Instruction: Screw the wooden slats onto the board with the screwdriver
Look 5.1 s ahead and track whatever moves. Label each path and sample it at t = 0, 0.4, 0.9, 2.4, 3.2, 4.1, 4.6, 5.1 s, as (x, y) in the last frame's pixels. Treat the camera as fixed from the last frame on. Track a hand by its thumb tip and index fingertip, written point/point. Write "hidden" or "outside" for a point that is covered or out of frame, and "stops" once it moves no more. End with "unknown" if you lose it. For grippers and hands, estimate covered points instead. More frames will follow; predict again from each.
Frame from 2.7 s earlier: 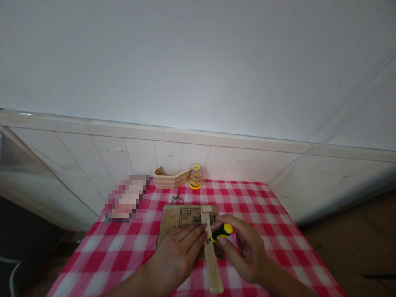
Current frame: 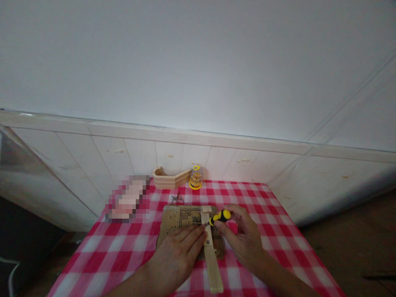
yellow and black screwdriver: (220, 217) (223, 221) (221, 230) (224, 218) (221, 216) (220, 217) (220, 218) (222, 229)
right hand: (220, 218)/(222, 208) (224, 222)/(227, 211) (221, 231)/(223, 219) (223, 218)/(227, 210) (222, 218)/(222, 202) (220, 219)/(218, 206) (218, 221)/(220, 211) (221, 231)/(224, 219)

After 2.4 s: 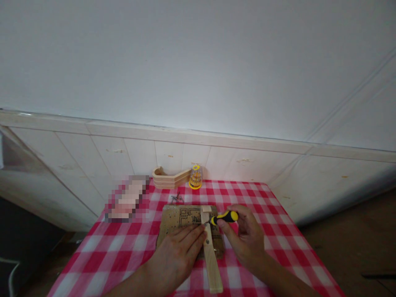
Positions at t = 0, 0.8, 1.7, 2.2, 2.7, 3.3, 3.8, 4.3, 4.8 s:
yellow and black screwdriver: (223, 218) (221, 216) (219, 217) (220, 218) (222, 229) (220, 231) (220, 231) (224, 225) (222, 216)
right hand: (223, 218)/(227, 210) (222, 217)/(222, 201) (220, 219)/(218, 206) (217, 220)/(220, 210) (221, 231)/(223, 219) (217, 233)/(219, 220) (216, 234)/(220, 221) (222, 225)/(225, 214) (219, 218)/(222, 203)

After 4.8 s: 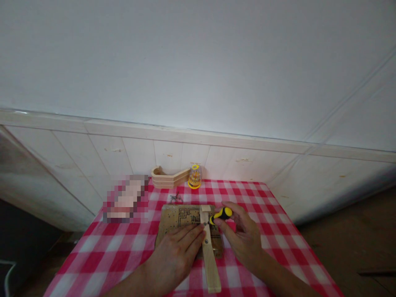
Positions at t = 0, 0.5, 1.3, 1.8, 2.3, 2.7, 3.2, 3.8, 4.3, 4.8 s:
yellow and black screwdriver: (221, 215) (219, 217) (218, 217) (218, 217) (223, 226) (221, 229) stops
right hand: (218, 218)/(221, 203) (217, 219)/(217, 205) (220, 220)/(216, 206) (217, 218)/(218, 208) (222, 225)/(225, 213) (219, 229)/(221, 217) (219, 232)/(220, 218) (219, 232)/(217, 218) (218, 231)/(221, 220) (217, 230)/(221, 220)

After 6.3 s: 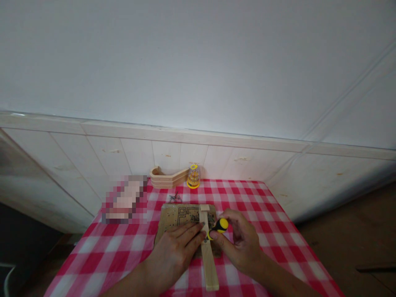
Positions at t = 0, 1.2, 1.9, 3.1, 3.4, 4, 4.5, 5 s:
yellow and black screwdriver: (218, 229) (221, 227) (220, 216) (218, 216) (218, 216) (221, 226) (216, 229) (218, 230)
right hand: (215, 229)/(220, 219) (218, 224)/(224, 218) (218, 216)/(224, 207) (217, 217)/(218, 208) (215, 217)/(219, 210) (219, 226)/(222, 213) (219, 233)/(216, 215) (216, 231)/(218, 220)

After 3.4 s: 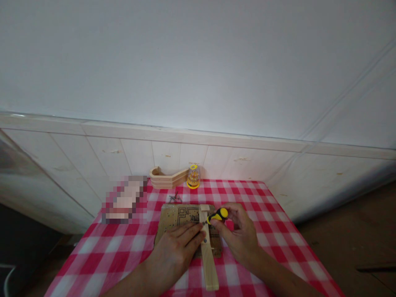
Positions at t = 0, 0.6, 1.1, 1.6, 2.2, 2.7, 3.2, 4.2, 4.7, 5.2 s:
yellow and black screwdriver: (218, 216) (220, 226) (216, 229) (218, 230) (224, 218) (219, 216) (218, 216) (223, 219) (218, 227) (218, 225)
right hand: (215, 217)/(219, 210) (219, 226)/(222, 213) (219, 233)/(216, 215) (216, 231)/(218, 220) (222, 218)/(229, 209) (217, 217)/(222, 207) (217, 217)/(218, 203) (222, 219)/(225, 205) (218, 229)/(219, 213) (219, 227)/(217, 207)

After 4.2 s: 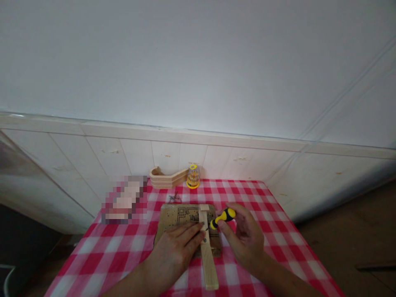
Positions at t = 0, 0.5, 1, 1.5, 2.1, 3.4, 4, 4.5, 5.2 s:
yellow and black screwdriver: (222, 219) (218, 227) (217, 224) (217, 229) (218, 231) (217, 214) (216, 217) (220, 228) (217, 230)
right hand: (222, 219)/(225, 205) (218, 228)/(218, 213) (218, 227)/(216, 207) (220, 234)/(215, 214) (214, 232)/(221, 226) (219, 216)/(216, 198) (214, 219)/(217, 210) (219, 228)/(221, 220) (215, 232)/(217, 220)

